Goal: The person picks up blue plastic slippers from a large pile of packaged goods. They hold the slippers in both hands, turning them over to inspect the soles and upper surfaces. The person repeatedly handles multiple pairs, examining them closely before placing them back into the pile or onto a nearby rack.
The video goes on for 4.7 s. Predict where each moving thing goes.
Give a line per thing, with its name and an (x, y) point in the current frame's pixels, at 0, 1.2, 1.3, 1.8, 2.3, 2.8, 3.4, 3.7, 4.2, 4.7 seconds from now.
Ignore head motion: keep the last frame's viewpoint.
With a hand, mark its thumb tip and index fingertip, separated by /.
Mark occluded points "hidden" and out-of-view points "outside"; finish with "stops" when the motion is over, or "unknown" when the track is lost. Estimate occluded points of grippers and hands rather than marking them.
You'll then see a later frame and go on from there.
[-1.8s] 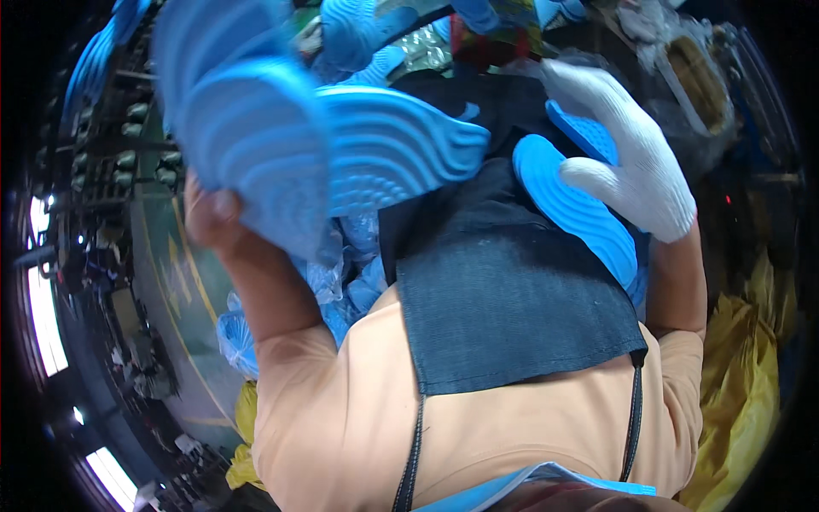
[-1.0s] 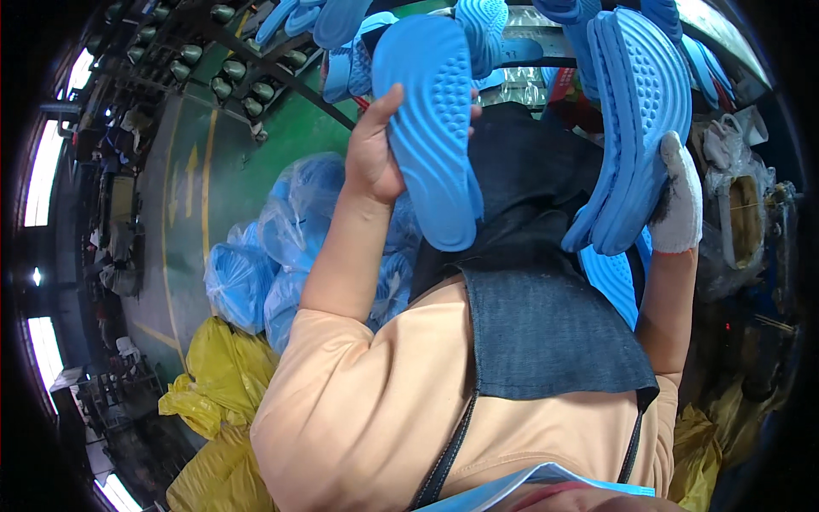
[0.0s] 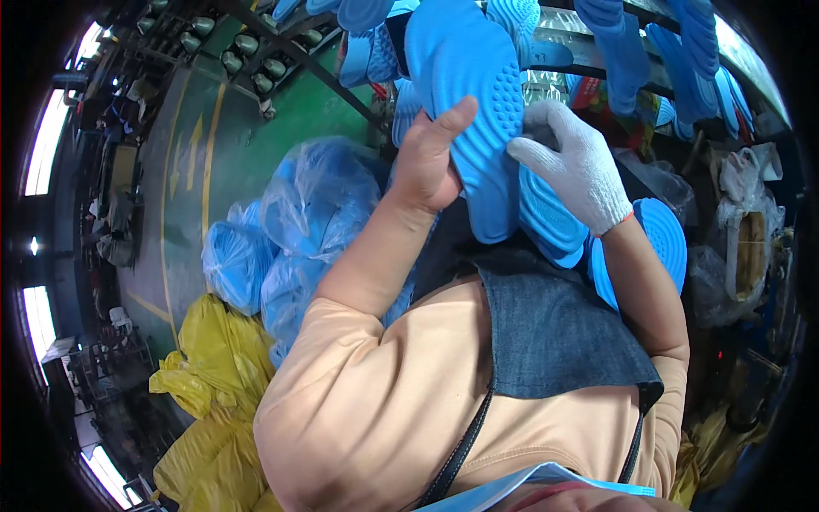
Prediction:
stack of blue slipper soles: (471, 113) (514, 119) (528, 124) (683, 167) (696, 200) (688, 198) (687, 203) (663, 194) (630, 183) (623, 189)
small bunch of blue slipper soles: (516, 19) (516, 19) (516, 19) (516, 19) (511, 32) (523, 20) (506, 59) (528, 97) (603, 163) (590, 186)
left hand: (466, 99)/(482, 81) (503, 84)/(535, 84) (511, 86)/(536, 90) (521, 60)/(484, 20) (484, 29)/(483, 19) (533, 60)/(492, 17) (473, 44)/(487, 45) (467, 117)/(507, 97) (555, 170)/(542, 127) (574, 153)/(576, 127)
right hand: (518, 145)/(527, 121) (533, 137)/(530, 114) (540, 133)/(538, 111) (706, 188)/(695, 152) (712, 225)/(706, 190) (705, 218)/(700, 185) (705, 222)/(697, 190) (689, 210)/(677, 182) (649, 183)/(622, 170) (649, 175)/(630, 163)

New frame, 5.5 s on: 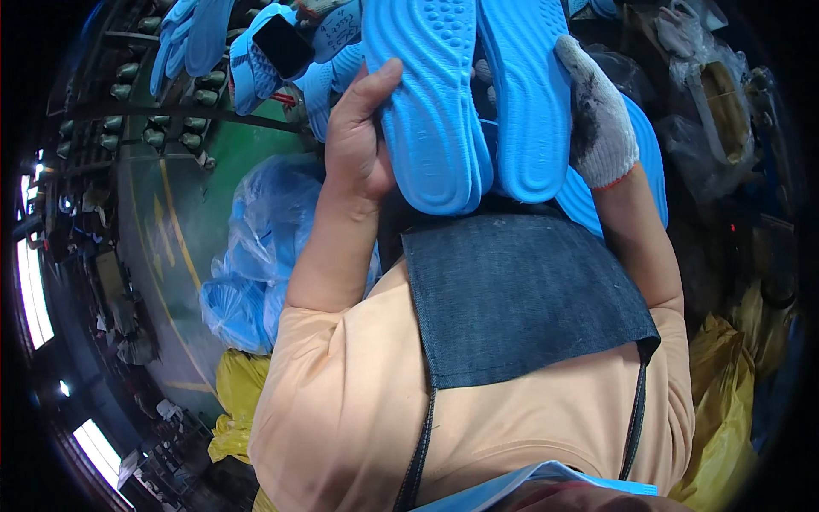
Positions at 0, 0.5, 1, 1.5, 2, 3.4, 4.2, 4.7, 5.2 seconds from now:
stack of blue slipper soles: (529, 83) (522, 70) (488, 60) (495, 72) (469, 72) (497, 66) (496, 69) (491, 65) (483, 62)
small bunch of blue slipper soles: (429, 96) (425, 72) (443, 72) (447, 81) (437, 88) (467, 72) (466, 73) (462, 70) (468, 65)
left hand: (382, 65)/(424, 50) (408, 66)/(404, 37) (471, 63)/(442, 25) (447, 56)/(436, 27) (422, 46)/(419, 23) (466, 55)/(459, 33) (465, 52)/(454, 25) (457, 54)/(449, 31) (469, 54)/(453, 26)
right hand: (561, 45)/(502, 48) (561, 44)/(515, 50) (540, 53)/(510, 35) (573, 55)/(562, 54) (603, 52)/(573, 49) (542, 63)/(516, 46) (542, 61)/(522, 50) (540, 58)/(517, 44) (517, 59)/(500, 39)

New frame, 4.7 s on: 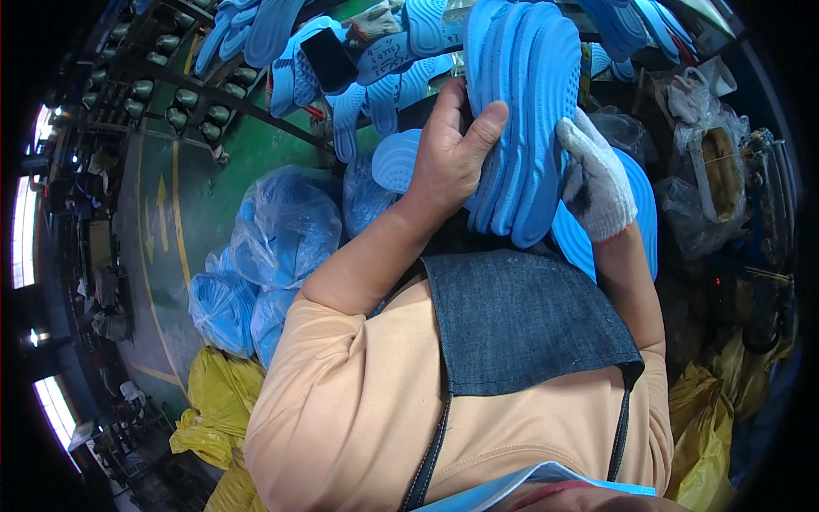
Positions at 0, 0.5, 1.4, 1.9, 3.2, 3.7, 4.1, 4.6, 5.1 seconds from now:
stack of blue slipper soles: (525, 119) (518, 115) (497, 84) (571, 74) (551, 114) (570, 115) (570, 114) (606, 137) (680, 178)
stack of blue slipper soles: (401, 161) (401, 161) (401, 161) (401, 161) (412, 156) (366, 153) (384, 139) (425, 131) (459, 163)
small bunch of blue slipper soles: (499, 119) (505, 116) (489, 89) (566, 78) (545, 115) (563, 118) (564, 117) (600, 137) (675, 177)
left hand: (502, 105)/(494, 82) (513, 107)/(498, 78) (481, 103)/(463, 61) (306, 141)/(314, 121) (380, 150)/(386, 127) (325, 113)/(351, 95) (349, 88)/(360, 70) (371, 82)/(383, 73) (399, 120)/(406, 111)
right hand: (567, 119)/(546, 103) (548, 117)/(533, 95) (521, 95)/(517, 53) (606, 81)/(591, 59) (578, 96)/(563, 82) (600, 97)/(589, 88) (599, 101)/(580, 91) (636, 115)/(625, 86) (720, 167)/(697, 147)

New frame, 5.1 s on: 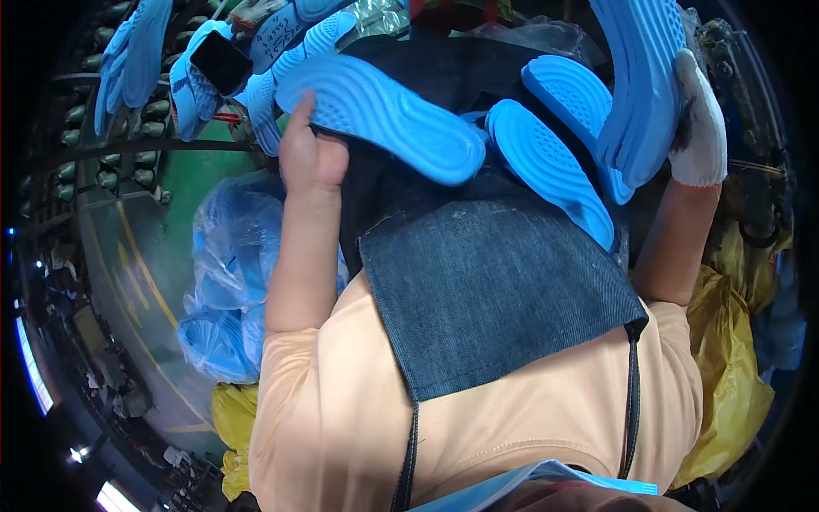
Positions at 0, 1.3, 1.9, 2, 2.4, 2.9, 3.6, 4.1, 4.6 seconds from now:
stack of blue slipper soles: (642, 77) (424, 55) (408, 44) (426, 38) (469, 36) (487, 17) hidden hidden hidden
stack of blue slipper soles: (381, 118) (323, 138) stops
stack of blue slipper soles: (548, 169) (544, 159) (646, 135) (671, 78) (486, 29) (496, 14) hidden hidden hidden
small bunch of blue slipper soles: (636, 77) (430, 54) (408, 44) (426, 38) (469, 36) (487, 17) hidden hidden hidden
left hand: (306, 94)/(312, 82) (392, 44)/(409, 30) (381, 32)/(396, 20) (407, 21)/(415, 11) (376, 7)/outside outside unknown
right hand: (688, 61)/(654, 41) (552, 196)/(579, 148) (662, 170)/(652, 101) (706, 139)/(671, 46) (497, 36)/outside outside (644, 35)/outside (619, 117)/(624, 89) (600, 138)/(610, 108)

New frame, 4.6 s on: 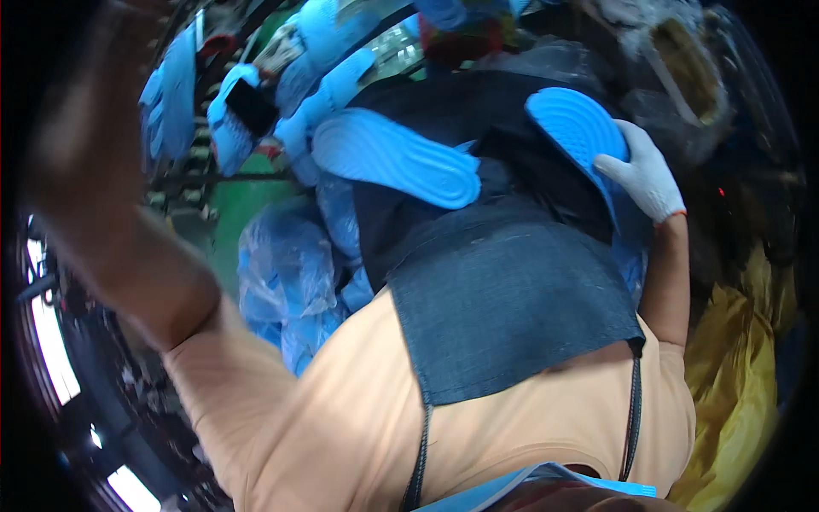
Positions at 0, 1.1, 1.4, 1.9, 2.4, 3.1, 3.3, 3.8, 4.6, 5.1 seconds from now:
stack of blue slipper soles: (397, 157) (384, 156) (386, 120) (408, 113) (423, 107) (430, 104) (424, 104) (395, 85) (444, 41) (422, 54)
right hand: (602, 161)/(614, 126) (536, 149)/(539, 76) (396, 169)/(402, 68) (420, 105)/(415, 68) (465, 78)/(444, 86) (460, 88)/(440, 98) (458, 92)/(437, 82) (404, 133)/(414, 38) (446, 51)/(451, 24) (413, 56)/(426, 34)

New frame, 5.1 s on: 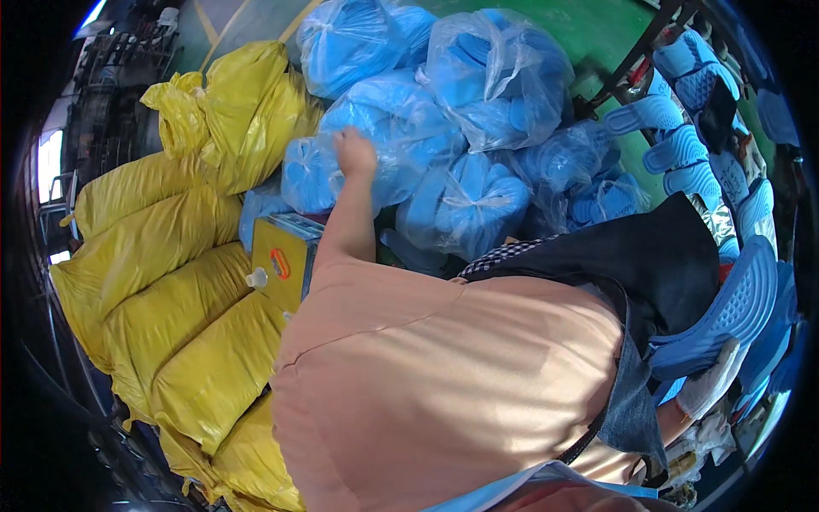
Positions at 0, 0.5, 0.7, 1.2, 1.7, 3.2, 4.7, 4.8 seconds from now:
stack of blue slipper soles: (727, 314) (724, 314) (724, 309) (723, 317) (723, 316) (718, 371) (709, 355) (712, 356)
left hand: (358, 137)/(356, 136) (356, 129)/(353, 131) (344, 137)/(335, 138) (372, 168)/(345, 162) (371, 175)/(356, 169) (714, 386)/(728, 351) (730, 344)/(726, 343) (728, 353)/(726, 346)
right hand: (737, 344)/(739, 330) (736, 346)/(738, 331) (735, 339)/(735, 326) (734, 346)/(737, 332) (733, 346)/(735, 333) (705, 398)/(725, 388) (637, 418)/(657, 431) (633, 420)/(653, 425)

